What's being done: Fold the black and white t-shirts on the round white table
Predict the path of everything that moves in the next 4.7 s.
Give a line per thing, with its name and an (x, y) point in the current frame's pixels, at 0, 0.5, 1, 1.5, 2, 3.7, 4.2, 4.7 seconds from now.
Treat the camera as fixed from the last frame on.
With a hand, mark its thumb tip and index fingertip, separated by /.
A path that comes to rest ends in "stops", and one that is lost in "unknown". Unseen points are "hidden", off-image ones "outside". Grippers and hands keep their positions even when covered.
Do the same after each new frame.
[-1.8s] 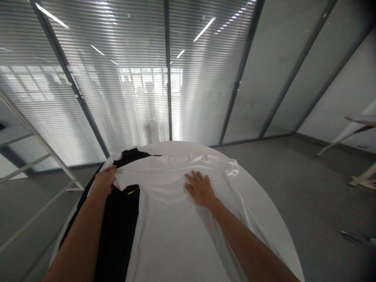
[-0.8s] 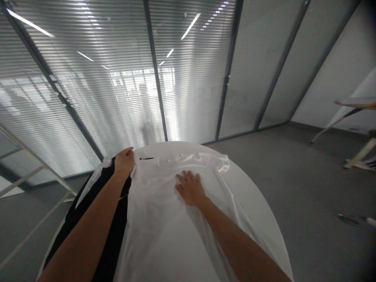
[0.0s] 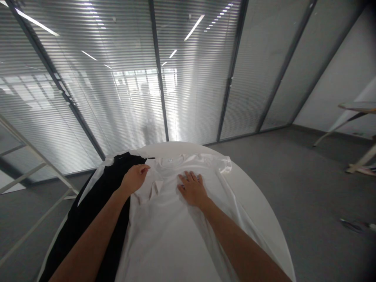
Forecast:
white t-shirt: (175, 221) (174, 220) (174, 220) (174, 221) (175, 221) (187, 219) stops
left hand: (146, 169)/(150, 169) (149, 163)/(149, 165) (154, 172)/(156, 170) (162, 179)/(156, 185) (171, 193)/(173, 182) (162, 188)/(163, 178) stops
right hand: (179, 185)/(180, 175) (179, 185)/(180, 176) (179, 185)/(180, 176) (180, 185)/(179, 176) (179, 185)/(179, 176) (231, 159)/(230, 160) (235, 164)/(236, 165) (228, 164)/(228, 162)

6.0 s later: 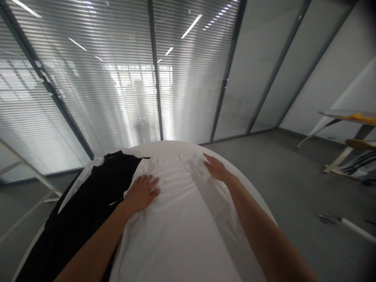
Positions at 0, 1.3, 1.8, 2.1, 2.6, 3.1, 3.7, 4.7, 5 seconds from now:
white t-shirt: (180, 222) hidden (179, 220) (179, 220) (156, 225) (154, 231) (152, 239) (156, 225) (157, 221)
left hand: (158, 190)/(158, 179) (148, 180)/(148, 171) (148, 181)/(146, 170) (147, 179)/(147, 169) (121, 162)/(131, 160) (138, 173)/(141, 165) (132, 168)/(137, 166) (141, 176)/(142, 168) (140, 176)/(141, 166)

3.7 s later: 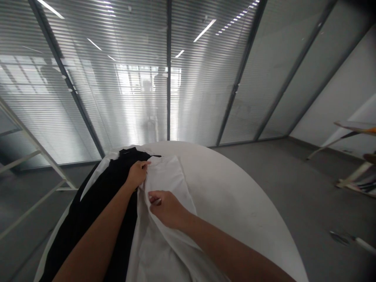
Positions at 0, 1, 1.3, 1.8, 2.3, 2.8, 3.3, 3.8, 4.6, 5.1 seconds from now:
white t-shirt: (166, 232) (168, 220) (169, 217) (180, 215) (194, 215) (197, 223) (196, 224) (200, 229) (203, 249) (206, 248)
left hand: (146, 164)/(150, 163) (155, 173)/(155, 165) (154, 172)/(154, 163) (166, 177)/(168, 172) (179, 192)/(183, 181) (176, 193)/(180, 186) (176, 193)/(180, 187) (178, 197)/(184, 192) outside/(180, 258) outside
right hand: (154, 209)/(144, 205) (177, 166)/(177, 169) (175, 164)/(177, 167) (193, 158)/(192, 156) (203, 157)/(205, 152) (210, 183)/(211, 180) (218, 184)/(216, 179) (242, 238)/(240, 236) outside outside

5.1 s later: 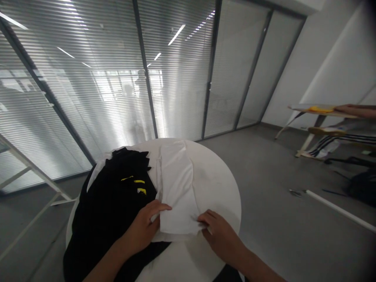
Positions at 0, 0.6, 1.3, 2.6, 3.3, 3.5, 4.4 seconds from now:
white t-shirt: (177, 194) (184, 201) (182, 207) (182, 197) (178, 187) stops
left hand: (160, 215)/(171, 212) (155, 232)/(169, 227) (153, 247)/(164, 250) unknown
right hand: (207, 232)/(197, 225) (241, 251)/(228, 254) (223, 244)/(211, 238) (190, 161)/(188, 159) (176, 157)/(178, 153) (179, 156)/(180, 153) (178, 151)/(180, 152)

